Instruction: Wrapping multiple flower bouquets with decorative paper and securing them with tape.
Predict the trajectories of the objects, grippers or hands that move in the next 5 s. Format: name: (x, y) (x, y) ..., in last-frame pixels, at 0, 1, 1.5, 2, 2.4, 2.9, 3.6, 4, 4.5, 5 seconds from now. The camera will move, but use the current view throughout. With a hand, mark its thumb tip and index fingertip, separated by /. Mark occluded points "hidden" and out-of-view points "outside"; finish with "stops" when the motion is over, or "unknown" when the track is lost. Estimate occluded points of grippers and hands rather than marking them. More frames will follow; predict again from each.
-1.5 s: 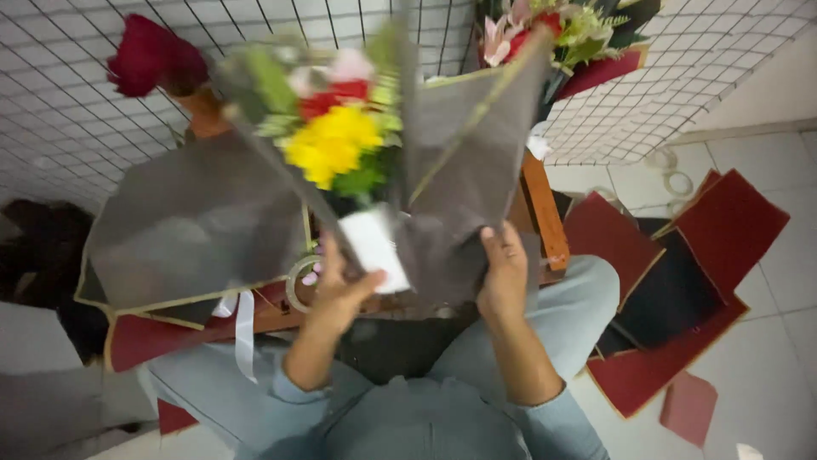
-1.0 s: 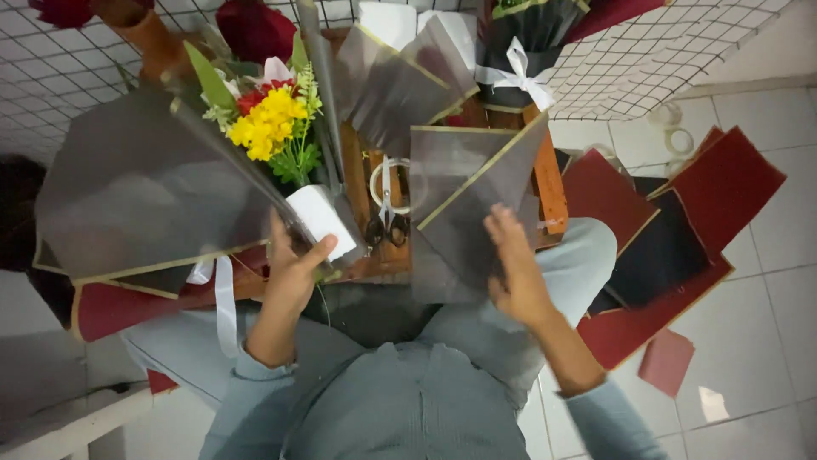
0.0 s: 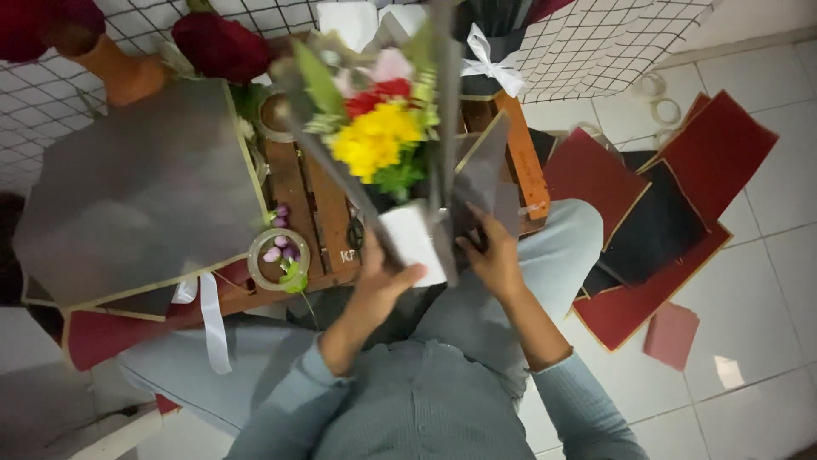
bouquet with yellow flowers and white foam base: (386, 160) (423, 153) (418, 132) (431, 136) (431, 138) (431, 137) (413, 147) (413, 141) (409, 149) (415, 151)
folded grey gold-edged wrapping sheet: (475, 185) (505, 165) (502, 144) (511, 143) (510, 147) (506, 147) (498, 152) (484, 151) (475, 159) (485, 162)
left hand: (434, 274)/(383, 208) (462, 249)/(399, 190) (442, 244)/(398, 181) (447, 246)/(397, 180) (438, 246)/(372, 176) (422, 233)/(388, 194) (419, 242)/(373, 204) (419, 239)/(366, 208) (414, 243)/(366, 210) (416, 247)/(372, 210)
right hand: (458, 243)/(467, 207) (481, 214)/(490, 206) (467, 214)/(487, 171) (428, 239)/(491, 180) (436, 230)/(490, 180) (433, 235)/(475, 187) (430, 241)/(469, 190) (432, 246)/(446, 208) (427, 245)/(434, 216) (425, 245)/(442, 220)

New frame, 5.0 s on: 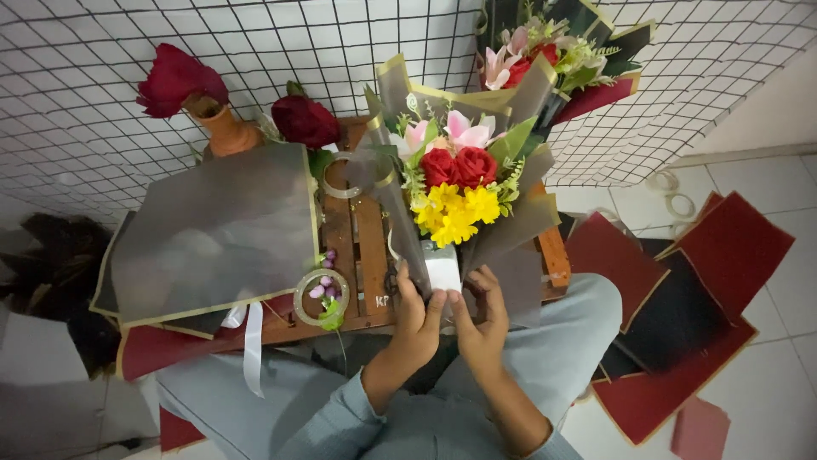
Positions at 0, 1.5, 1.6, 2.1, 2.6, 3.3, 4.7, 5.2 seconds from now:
bouquet with yellow flowers and white foam base: (449, 212) (449, 218) (449, 218) (454, 217) (467, 211) (471, 210) (347, 190) (347, 190)
folded grey gold-edged wrapping sheet: (508, 227) (505, 212) (505, 213) (511, 216) (515, 224) (520, 223) (404, 188) (404, 188)
roll of clear tape: (322, 298) (322, 298) (322, 298) (322, 298) (322, 298) (322, 298) hidden (295, 281)
left hand: (442, 295)/(407, 259) (443, 297)/(406, 258) (447, 297)/(410, 259) (444, 295)/(406, 259) (458, 281)/(425, 256) (466, 279)/(435, 265) (305, 281)/(295, 260) (311, 301)/(313, 293)
right hand: (450, 294)/(467, 273) (450, 299)/(473, 260) (451, 298)/(472, 261) (453, 297)/(482, 259) (461, 285)/(518, 257) (474, 282)/(516, 252) (421, 264)/(423, 234) (394, 285)/(383, 275)

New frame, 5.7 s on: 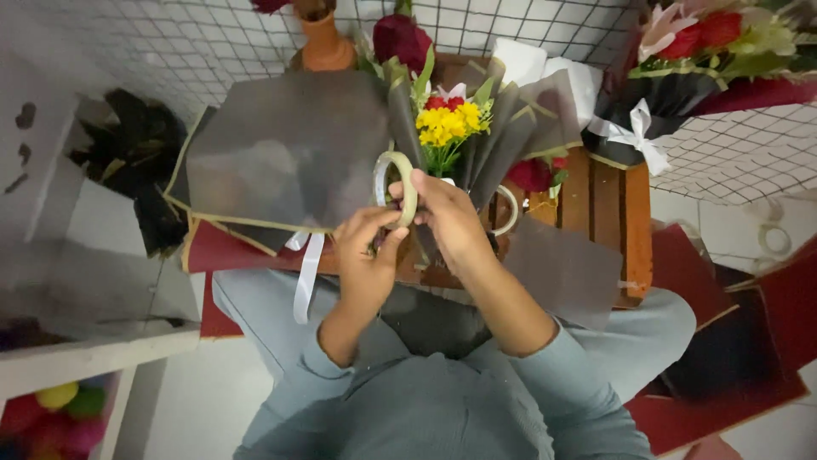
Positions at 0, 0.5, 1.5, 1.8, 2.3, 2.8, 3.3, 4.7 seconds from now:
roll of clear tape: (394, 189) (421, 162) (442, 162) (455, 157) (460, 151) (459, 159) (462, 158) (448, 140)
left hand: (407, 225)/(403, 214) (432, 200)/(429, 189) (406, 143)/(421, 153) (419, 149)/(425, 165) (441, 144)/(433, 161) (417, 128)/(424, 153) (419, 132)/(427, 154) (459, 172)/(473, 156)
right hand: (417, 176)/(396, 188) (431, 180)/(418, 192) (455, 182)/(454, 179) (466, 172)/(463, 168) (475, 161)/(467, 167) (500, 166)/(481, 174) (493, 170)/(487, 178) (473, 143)/(468, 135)

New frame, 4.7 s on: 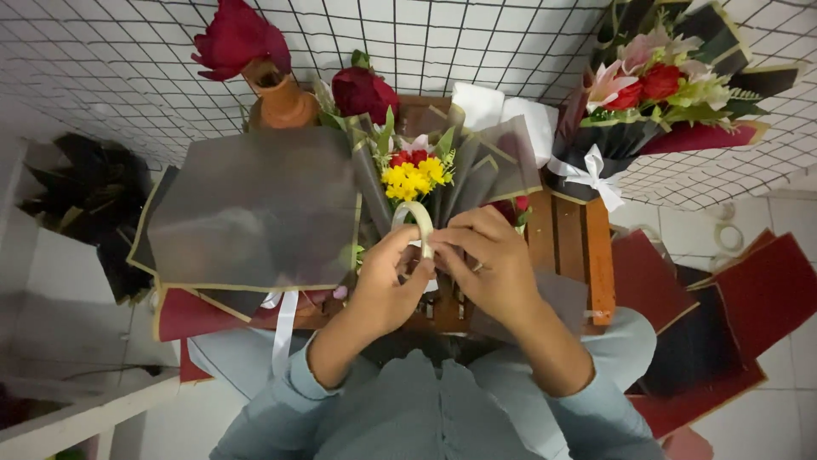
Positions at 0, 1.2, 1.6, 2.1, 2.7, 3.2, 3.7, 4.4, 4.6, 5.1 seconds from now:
roll of clear tape: (412, 231) (414, 240) (402, 265) (392, 252) (393, 257) (422, 258) (433, 277) (435, 282) (442, 291) (472, 303)
black-handled scissors: hidden hidden hidden (454, 277) (464, 271) (576, 277) (509, 266) (552, 271) (567, 275) (559, 284)
left hand: (426, 258)/(439, 238) (411, 225)/(421, 219) (399, 229)/(421, 233) (381, 240)/(384, 198) (391, 244)/(391, 200) (431, 250)/(431, 198) (451, 265)/(463, 215) (454, 272)/(467, 208) (457, 279)/(468, 212) (493, 301)/(507, 230)
right hand: (437, 239)/(431, 233) (414, 261)/(420, 269) (413, 263)/(406, 268) (454, 290)/(458, 285) (463, 298)/(479, 264) (592, 331)/(584, 275) (536, 299)/(513, 254) (573, 307)/(563, 268) (566, 303)/(576, 274) (563, 285)/(568, 276)

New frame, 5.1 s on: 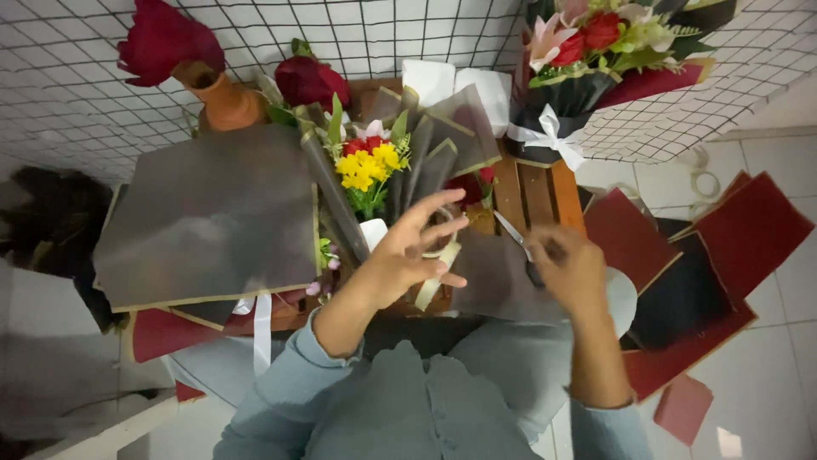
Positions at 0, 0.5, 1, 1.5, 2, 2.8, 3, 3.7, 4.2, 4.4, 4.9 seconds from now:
bouquet with yellow flowers and white foam base: (365, 179) (365, 179) (365, 179) (365, 179) (365, 187) (344, 181) (337, 181) (328, 166) (330, 159) (332, 158) (321, 153)
folded grey gold-edged wrapping sheet: (430, 172) (430, 172) (430, 172) (430, 172) (422, 191) (383, 167) (375, 163) (370, 156) (373, 148) (382, 145) (372, 147)
roll of clear tape: (437, 275) (448, 284) (471, 264) (522, 243) (514, 249) stops
left hand: (452, 268)/(458, 196) (471, 290)/(477, 206) (490, 267)/(455, 180) (402, 271)/(346, 230) (388, 262)/(321, 250) (366, 258)/(349, 249) (384, 254)/(339, 247) (369, 258)/(349, 243) (374, 257)/(343, 238) (374, 254)/(336, 232) (371, 242)/(339, 230)
right hand: (530, 246)/(534, 237) (491, 224)/(493, 227) (489, 264)/(527, 218) (508, 246)/(555, 195) (412, 260)/(455, 217) (400, 269)/(421, 218) (396, 269)/(412, 218) (365, 256)/(366, 259) (361, 247)/(370, 248) (364, 245)/(377, 241) (365, 249)/(391, 237)

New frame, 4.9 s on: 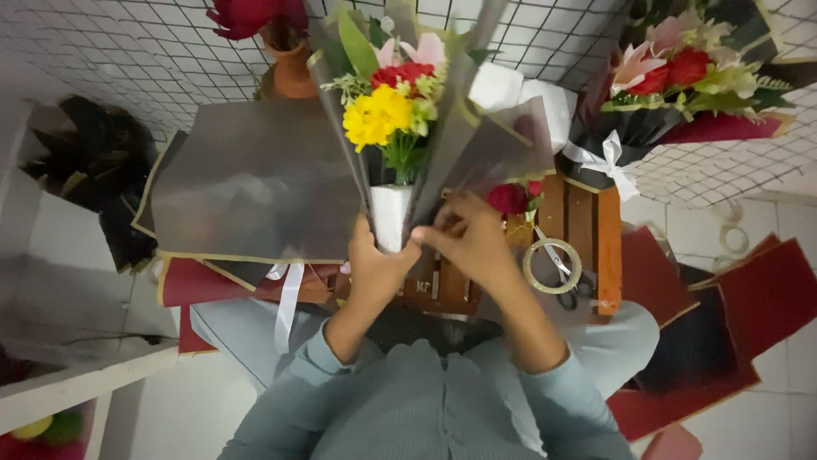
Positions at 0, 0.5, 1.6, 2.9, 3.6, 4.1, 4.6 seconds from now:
bouquet with yellow flowers and white foam base: (389, 130) (409, 129) (461, 158) (449, 162) (450, 174) (440, 159) (431, 120)
folded grey gold-edged wrapping sheet: (447, 134) (481, 155) (533, 174) (510, 178) (509, 184) (501, 165) (482, 132)
left hand: (420, 230)/(386, 212) (428, 224)/(387, 199) (404, 217)/(408, 206) (441, 246)/(402, 206) (439, 250)/(412, 213) (425, 232)/(402, 200) (416, 191)/(395, 164)
right hand: (412, 236)/(438, 228) (403, 237)/(451, 197) (440, 246)/(459, 210) (430, 260)/(446, 218) (433, 262)/(449, 224) (426, 246)/(433, 216) (409, 204)/(441, 176)

